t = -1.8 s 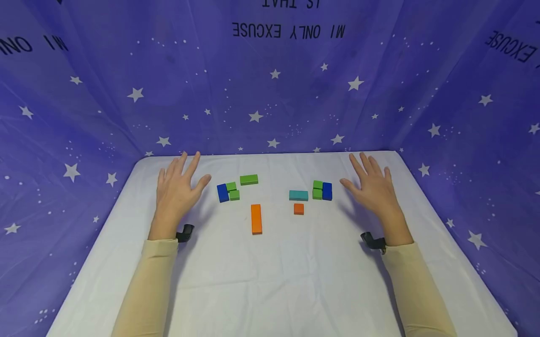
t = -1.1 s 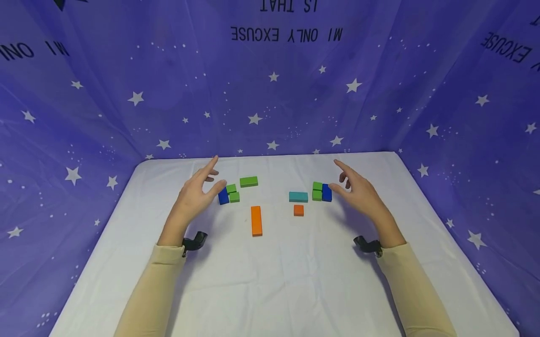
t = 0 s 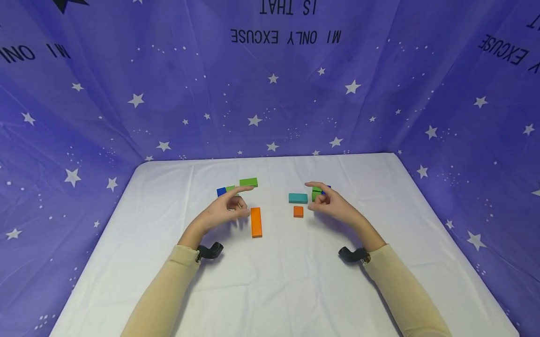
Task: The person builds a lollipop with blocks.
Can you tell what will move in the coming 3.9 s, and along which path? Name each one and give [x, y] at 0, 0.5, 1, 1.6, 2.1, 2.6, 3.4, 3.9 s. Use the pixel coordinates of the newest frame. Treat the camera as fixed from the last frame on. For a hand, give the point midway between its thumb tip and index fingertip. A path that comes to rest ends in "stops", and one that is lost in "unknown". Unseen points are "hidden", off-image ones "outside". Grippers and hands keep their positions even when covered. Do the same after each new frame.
long orange block: [256, 222] [256, 222] [256, 222] [257, 222] [258, 223] [262, 224] [272, 228] [277, 229]
small orange block: [299, 212] [299, 212] [299, 212] [299, 212] [298, 212] [298, 209] [290, 205] [284, 201]
left hand: [250, 200] [253, 209] [254, 215] [255, 219] [256, 221] [260, 223] [271, 226] [276, 227]
right hand: [307, 196] [301, 205] [300, 210] [300, 212] [301, 213] [301, 210] [293, 206] [286, 202]

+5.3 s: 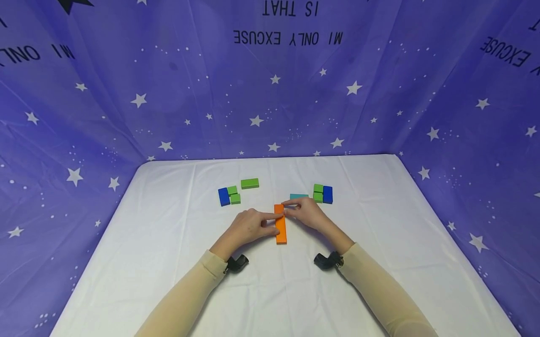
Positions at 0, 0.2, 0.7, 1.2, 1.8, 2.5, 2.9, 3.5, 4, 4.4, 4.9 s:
teal rectangular block: [299, 198] [299, 198] [299, 198] [299, 198] [299, 198] [299, 198] [299, 198] [296, 193] [290, 196] [283, 199] [280, 203]
right hand: [281, 209] [281, 209] [281, 210] [289, 201] [305, 195] [305, 200] [305, 199] [302, 194] [296, 196] [289, 200] [286, 203]

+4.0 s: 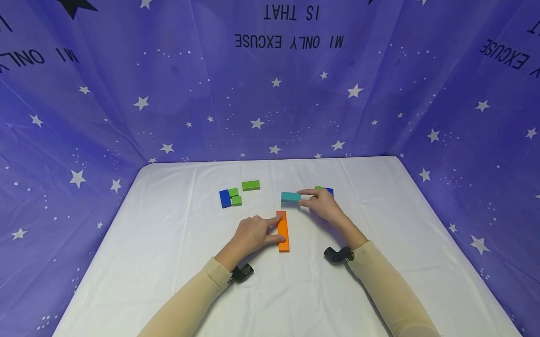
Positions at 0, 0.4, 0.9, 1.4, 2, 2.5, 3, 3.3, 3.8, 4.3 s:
teal rectangular block: [291, 198] [284, 201] [282, 204] stops
right hand: [297, 198] [290, 201] [287, 205] [286, 206] [286, 207] [286, 208] [286, 208] [286, 208] [289, 204] [306, 191]

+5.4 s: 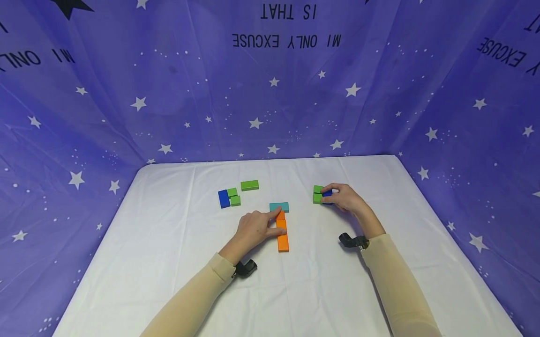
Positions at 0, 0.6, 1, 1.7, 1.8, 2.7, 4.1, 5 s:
small green block: [317, 198] [317, 198] [317, 199] [308, 195] [306, 195] [292, 194] [284, 202] [284, 201]
right hand: [321, 198] [320, 199] [319, 200] [310, 195] [309, 195] [293, 194] [285, 202] [286, 200]

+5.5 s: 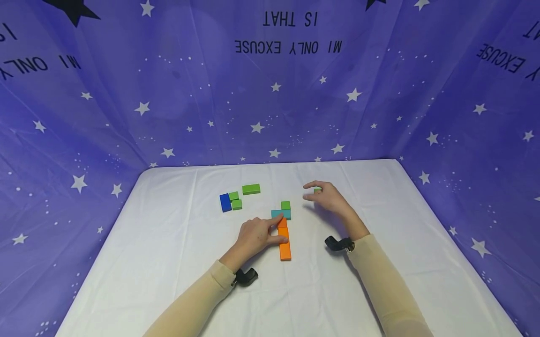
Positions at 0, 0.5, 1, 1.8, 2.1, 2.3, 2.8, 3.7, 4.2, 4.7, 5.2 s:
small green block: [318, 190] [318, 190] [318, 190] [318, 193] [317, 192] [317, 191] [313, 186] [299, 179] [292, 184] [287, 188] [286, 192]
right hand: [302, 192] [318, 191] [319, 194] [320, 194] [320, 192] [320, 190] [315, 186] [300, 180] [293, 184] [289, 188] [287, 192]

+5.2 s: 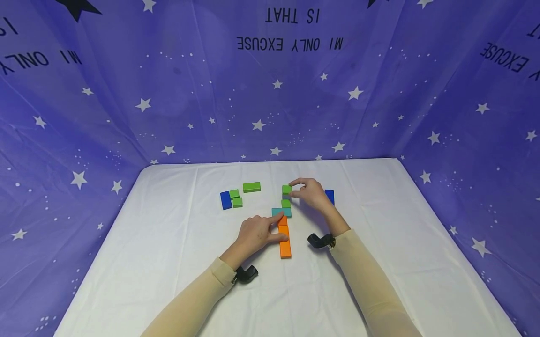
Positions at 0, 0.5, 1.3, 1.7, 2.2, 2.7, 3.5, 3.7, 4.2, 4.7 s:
right hand: [288, 190] [286, 193] [286, 194] [285, 195] [286, 195] [286, 195] [293, 187] [296, 187] [309, 187] [323, 188]

